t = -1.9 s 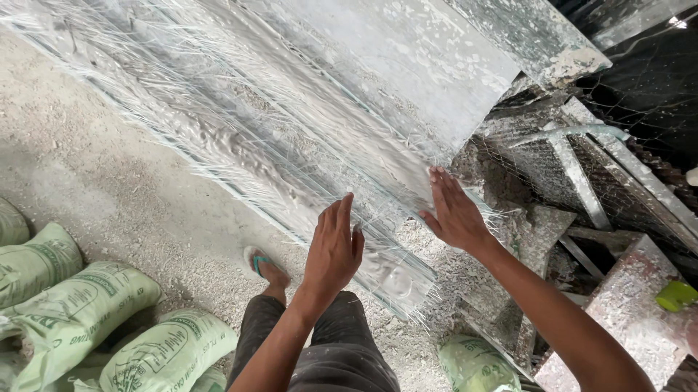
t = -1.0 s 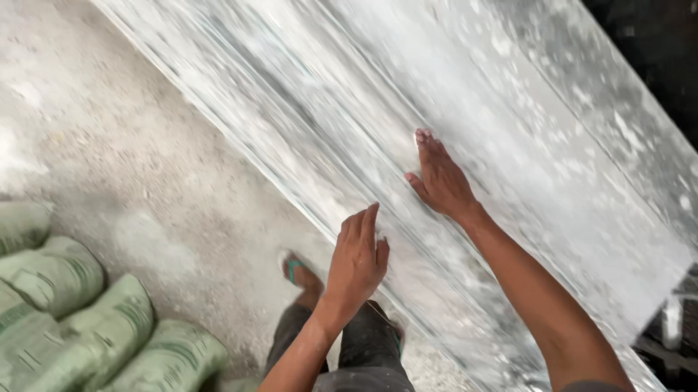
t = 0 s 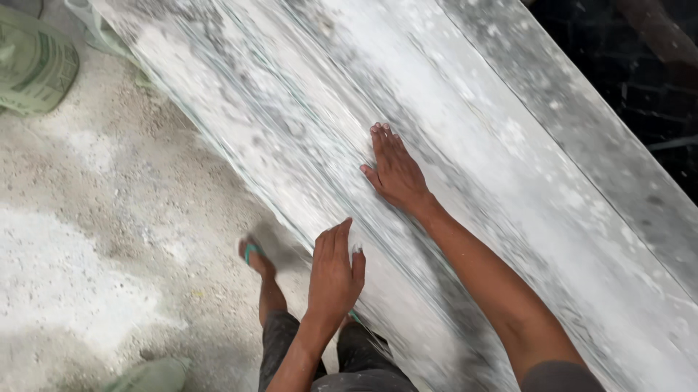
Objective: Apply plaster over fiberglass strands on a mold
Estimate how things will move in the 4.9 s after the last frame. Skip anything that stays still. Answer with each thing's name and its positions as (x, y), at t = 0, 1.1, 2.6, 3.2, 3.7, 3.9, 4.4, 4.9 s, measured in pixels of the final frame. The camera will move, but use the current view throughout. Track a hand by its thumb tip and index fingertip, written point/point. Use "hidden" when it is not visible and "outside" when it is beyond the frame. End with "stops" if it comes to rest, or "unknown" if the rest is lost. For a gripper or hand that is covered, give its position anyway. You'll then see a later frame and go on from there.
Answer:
left hand: (357, 248)/(351, 218) (189, 64)/(191, 41) (187, 67)/(192, 46) (146, 51)/(149, 33) (131, 70)/(131, 52) (156, 87)/(154, 61) (273, 236)/(266, 207) outside
right hand: (362, 166)/(373, 130) (235, 14)/outside (233, 6)/outside (182, 93)/(187, 69) (149, 58)/(160, 29) (167, 78)/(165, 42) (310, 236)/(305, 199) outside/(445, 355)

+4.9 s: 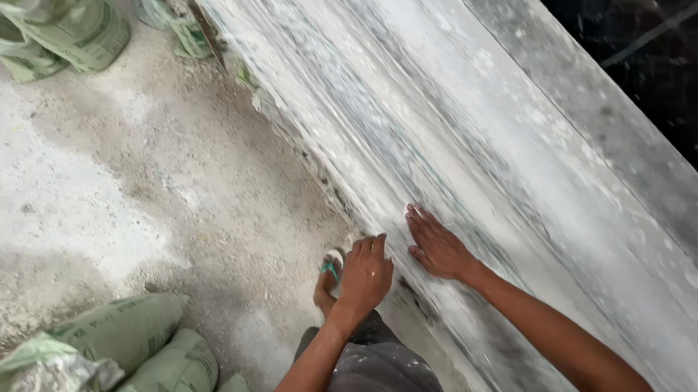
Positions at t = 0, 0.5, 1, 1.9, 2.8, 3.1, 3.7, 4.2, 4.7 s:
left hand: (387, 260)/(383, 236) outside outside outside outside outside outside (378, 270)/(375, 249) (278, 148)/(281, 135)
right hand: (407, 247)/(404, 216) outside/(529, 385) outside outside outside outside (477, 363)/(491, 336) (365, 217)/(375, 186) (274, 97)/(283, 66)

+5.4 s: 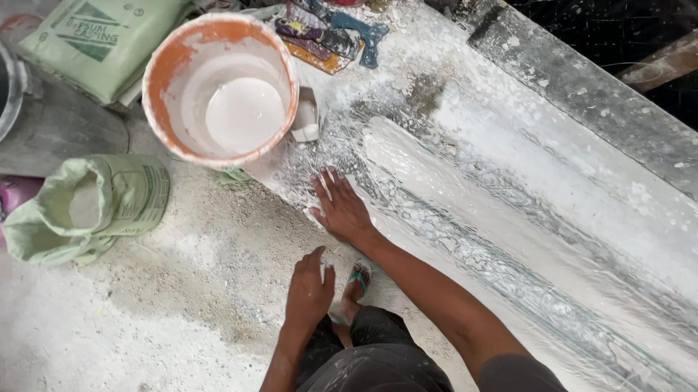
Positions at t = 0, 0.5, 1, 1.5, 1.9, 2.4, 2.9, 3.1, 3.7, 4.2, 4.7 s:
left hand: (329, 266)/(324, 246) (310, 195)/(316, 176) (326, 188)/(333, 181) (319, 191)/(324, 189) (316, 179)/(340, 186) (419, 253)/(431, 254) (490, 287)/(487, 280) (406, 229)/(407, 224) (436, 259)/(445, 258) (551, 337)/(553, 331) outside/(632, 389)
right hand: (310, 208)/(313, 175) (358, 161)/(344, 184) (324, 216)/(341, 197) (316, 208)/(340, 191) (376, 247)/(407, 241) (429, 291)/(458, 286) (485, 295)/(489, 284) (484, 288)/(486, 285) (504, 320)/(508, 312) outside/(602, 381) outside

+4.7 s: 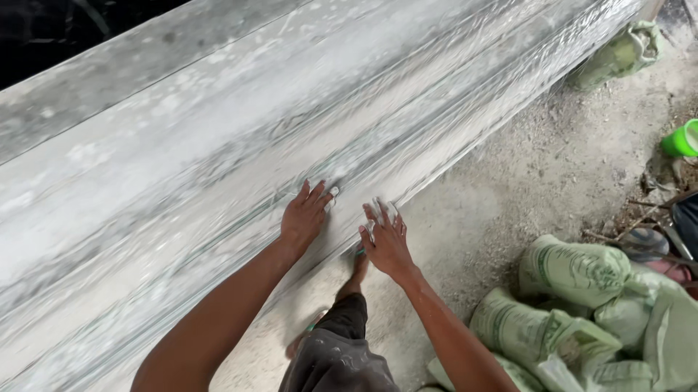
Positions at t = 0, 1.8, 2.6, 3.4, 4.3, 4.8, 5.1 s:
left hand: (316, 221)/(324, 208) (550, 56)/(552, 53) (468, 126)/(457, 127) (525, 87)/(517, 73) (505, 94)/(500, 97) (537, 89)/(516, 89) (538, 92)/(518, 90)
right hand: (360, 229)/(362, 206) (554, 66)/(561, 34) (507, 94)/(497, 89) (510, 81)/(499, 85) (514, 94)/(502, 91) (510, 93)/(498, 68) (517, 74)/(508, 62)

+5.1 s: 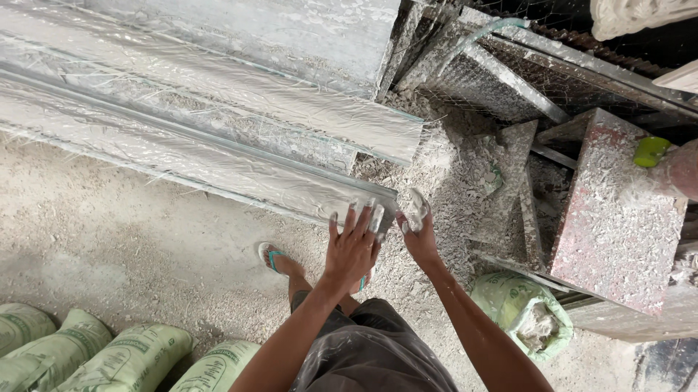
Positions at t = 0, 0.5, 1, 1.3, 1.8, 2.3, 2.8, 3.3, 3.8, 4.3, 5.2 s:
left hand: (379, 241)/(375, 221) (364, 249)/(364, 250) (335, 247)/(336, 237) (303, 228)/(304, 227) (200, 176)/(203, 179) (228, 192)/(228, 193) (192, 187)/(193, 184) (133, 184)/(136, 186) outside outside outside
right hand: (395, 211)/(415, 198) (391, 223)/(383, 211) (351, 227)/(333, 197) (308, 208)/(291, 180) (197, 169)/(177, 135) (260, 173)/(238, 140) (195, 165)/(171, 140) (135, 168)/(109, 138) outside outside outside

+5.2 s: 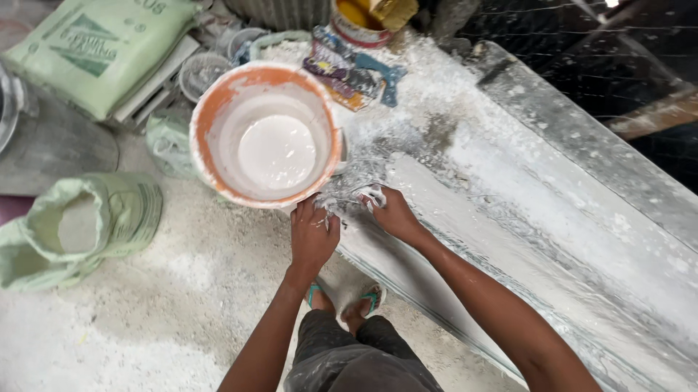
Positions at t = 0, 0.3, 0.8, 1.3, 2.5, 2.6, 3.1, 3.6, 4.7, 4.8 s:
left hand: (330, 218)/(327, 219) (397, 178)/(404, 170) (400, 170)/(397, 168) (382, 176)/(379, 179) (548, 285)/(550, 281) (568, 302)/(570, 297) (688, 381)/(683, 374) outside outside outside
right hand: (362, 199)/(360, 200) (422, 174)/(418, 170) (453, 212)/(461, 210) (401, 191)/(405, 183) (575, 324)/(595, 318) (600, 346)/(623, 338) outside outside outside outside

